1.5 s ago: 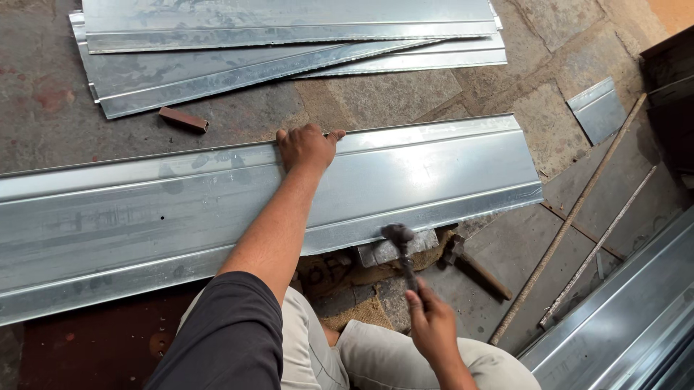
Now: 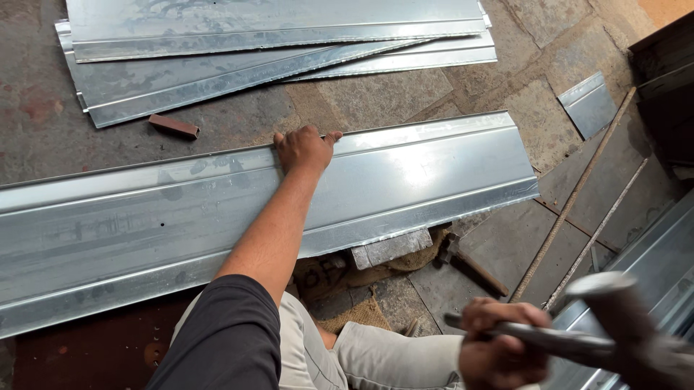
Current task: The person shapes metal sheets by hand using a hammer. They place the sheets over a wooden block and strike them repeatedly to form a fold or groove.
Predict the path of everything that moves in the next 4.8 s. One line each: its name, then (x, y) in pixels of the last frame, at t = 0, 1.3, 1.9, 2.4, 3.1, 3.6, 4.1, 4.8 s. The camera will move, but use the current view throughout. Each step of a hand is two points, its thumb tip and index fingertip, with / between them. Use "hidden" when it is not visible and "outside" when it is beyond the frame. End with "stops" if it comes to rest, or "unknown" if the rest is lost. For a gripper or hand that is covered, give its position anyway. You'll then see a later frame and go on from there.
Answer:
ball-peen hammer with dark metal handle: (591, 344) (422, 252) (428, 248) (412, 257) (398, 247) (394, 250) (404, 279) (400, 254)
long grooved galvanized metal sheet: (239, 214) (263, 205) (263, 207) (270, 207) (288, 187) (284, 188) (277, 221) (254, 214)
left hand: (341, 133)/(315, 146) (283, 138)/(249, 145) (283, 140)/(251, 153) (287, 139)/(258, 152) (259, 147)/(231, 149) (252, 150)/(222, 163) (293, 169)/(261, 172) (268, 151)/(237, 159)
right hand: (489, 326)/(494, 298) (423, 287)/(425, 276) (427, 281)/(433, 269) (412, 282)/(418, 272) (400, 274)/(403, 272) (395, 277)/(396, 282) (393, 284)/(396, 283) (396, 272)/(399, 280)

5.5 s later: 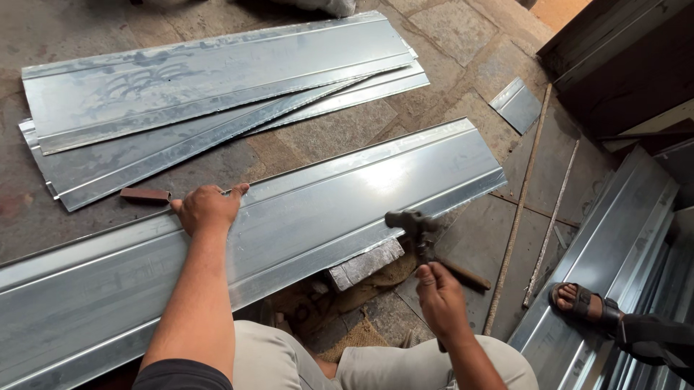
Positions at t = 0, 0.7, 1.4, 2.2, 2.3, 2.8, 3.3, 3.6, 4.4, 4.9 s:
ball-peen hammer with dark metal handle: (421, 246) (430, 235) (492, 232) (613, 274) (594, 316) (572, 261) (475, 237) (384, 263) (439, 236) (414, 238)
long grooved galvanized metal sheet: (244, 255) (238, 248) (267, 235) (263, 239) (264, 237) (271, 234) (267, 235) (269, 232) (265, 232) (259, 231)
left hand: (249, 187)/(225, 201) (244, 185)/(219, 202) (249, 185)/(223, 204) (262, 180)/(239, 198) (264, 178)/(241, 198) (269, 178)/(247, 198) (268, 178)/(247, 201) (270, 179)/(246, 200) (267, 176)/(246, 201) (264, 177)/(243, 202)
right hand: (423, 268)/(416, 281) (430, 263)/(423, 276) (477, 264)/(460, 268) (567, 300)/(525, 275) (529, 315)/(500, 286) (534, 290)/(501, 273) (461, 270)/(447, 275) (401, 285)/(398, 290) (441, 268)/(428, 280) (417, 265)/(417, 282)

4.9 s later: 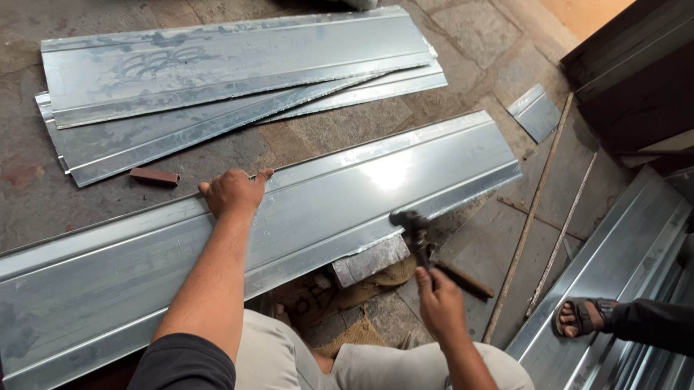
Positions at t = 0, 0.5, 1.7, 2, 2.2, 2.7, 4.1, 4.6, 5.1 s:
ball-peen hammer with dark metal handle: (420, 245) (421, 254) (399, 254) (405, 250) (441, 241) (422, 259) (432, 231) (385, 259) (373, 270)
long grooved galvanized metal sheet: (266, 227) (267, 230) (265, 233) (277, 228) (303, 218) (309, 211) (313, 211) stops
left hand: (274, 175)/(251, 198) (275, 176)/(253, 199) (252, 185)/(226, 191) (227, 188)/(196, 204) (253, 176)/(222, 195) (265, 170)/(234, 188) (271, 169)/(242, 194) stops
right hand: (421, 272)/(420, 290) (417, 275)/(418, 292) (399, 274)/(406, 282) (404, 272)/(408, 285) (442, 269)/(434, 283) (433, 289)/(432, 290) (437, 277)/(427, 289) (397, 293)/(398, 309) (396, 300)/(401, 308)

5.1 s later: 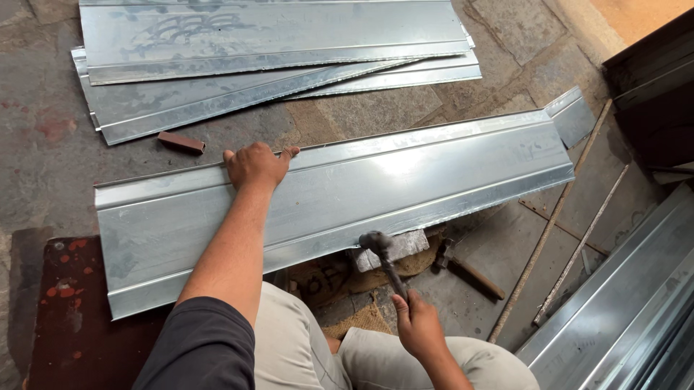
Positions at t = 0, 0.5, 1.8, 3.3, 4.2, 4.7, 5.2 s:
ball-peen hammer with dark metal handle: (386, 263) (462, 286) (405, 254) (608, 299) (438, 233) (415, 252) (421, 249)
long grooved galvanized metal sheet: (336, 197) (334, 196) (335, 202) (327, 201) (324, 200) stops
left hand: (299, 148)/(267, 166) (298, 151)/(266, 170) (297, 151)/(264, 172) (289, 150)/(262, 167) stops
right hand: (407, 296)/(410, 304) (435, 306)/(432, 295) (420, 265)/(423, 254) (534, 307)/(534, 273) (435, 257)/(434, 246) (422, 267)/(425, 255) (427, 273)/(435, 260)

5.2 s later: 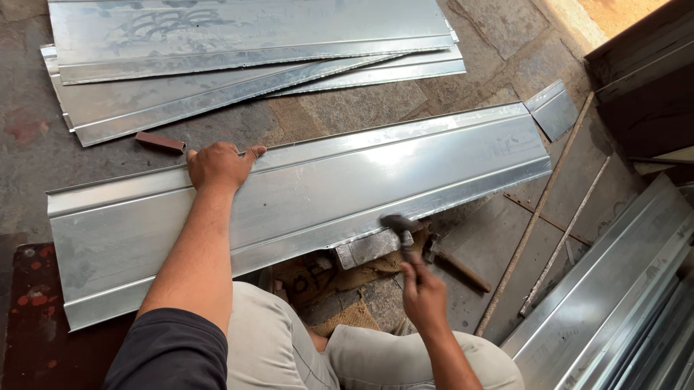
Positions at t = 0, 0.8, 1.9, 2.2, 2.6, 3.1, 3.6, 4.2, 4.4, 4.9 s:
ball-peen hammer with dark metal handle: (407, 244) (475, 215) (412, 247) (400, 246) (401, 244) (394, 237) (411, 248) (401, 245) (392, 262) (402, 271)
long grooved galvanized metal sheet: (307, 202) (301, 201) (298, 205) (301, 200) (294, 200) (359, 183) (398, 195) (365, 186) (336, 182) (345, 181)
left hand: (267, 150)/(239, 172) (262, 149)/(234, 168) (258, 156)/(228, 164) (242, 164)/(213, 164) (193, 168)/(167, 172) (277, 149)/(253, 154) (342, 248)/(345, 200) (296, 229)/(311, 203) (271, 222)/(288, 195) (270, 252)/(279, 204)
right hand: (413, 268)/(421, 254) (465, 253)/(475, 230) (404, 265)/(411, 251) (400, 266)/(404, 254) (403, 263)/(407, 254) (397, 258)/(404, 247) (410, 269)/(416, 258) (396, 257)/(395, 254) (387, 260)/(382, 259) (399, 259)/(398, 271)

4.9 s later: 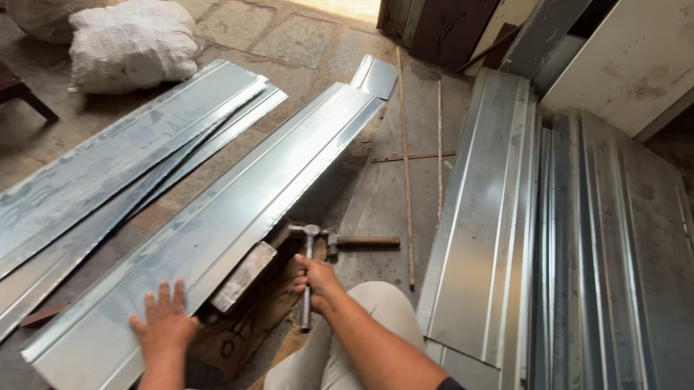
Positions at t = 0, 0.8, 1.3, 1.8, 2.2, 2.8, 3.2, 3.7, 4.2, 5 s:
ball-peen hammer with dark metal handle: (308, 262) (322, 290) (318, 289) (303, 283) (335, 251) (306, 142) (256, 230) (249, 256) (270, 245) (243, 246)
left hand: (194, 319)/(178, 277) (189, 312)/(179, 269) (187, 312)/(180, 270) (173, 301)/(187, 264) (176, 303)/(190, 267) (178, 306)/(190, 265) (176, 316)/(184, 267) (177, 314)/(183, 267) stops
right hand: (299, 256)/(305, 265) (312, 287)/(320, 293) (307, 290)/(312, 293) (294, 291)/(299, 287) (298, 243)/(319, 228) (280, 198)/(290, 195) (276, 256)/(277, 247) (274, 275)/(273, 263) (279, 273)/(278, 263) (267, 280)/(270, 275)

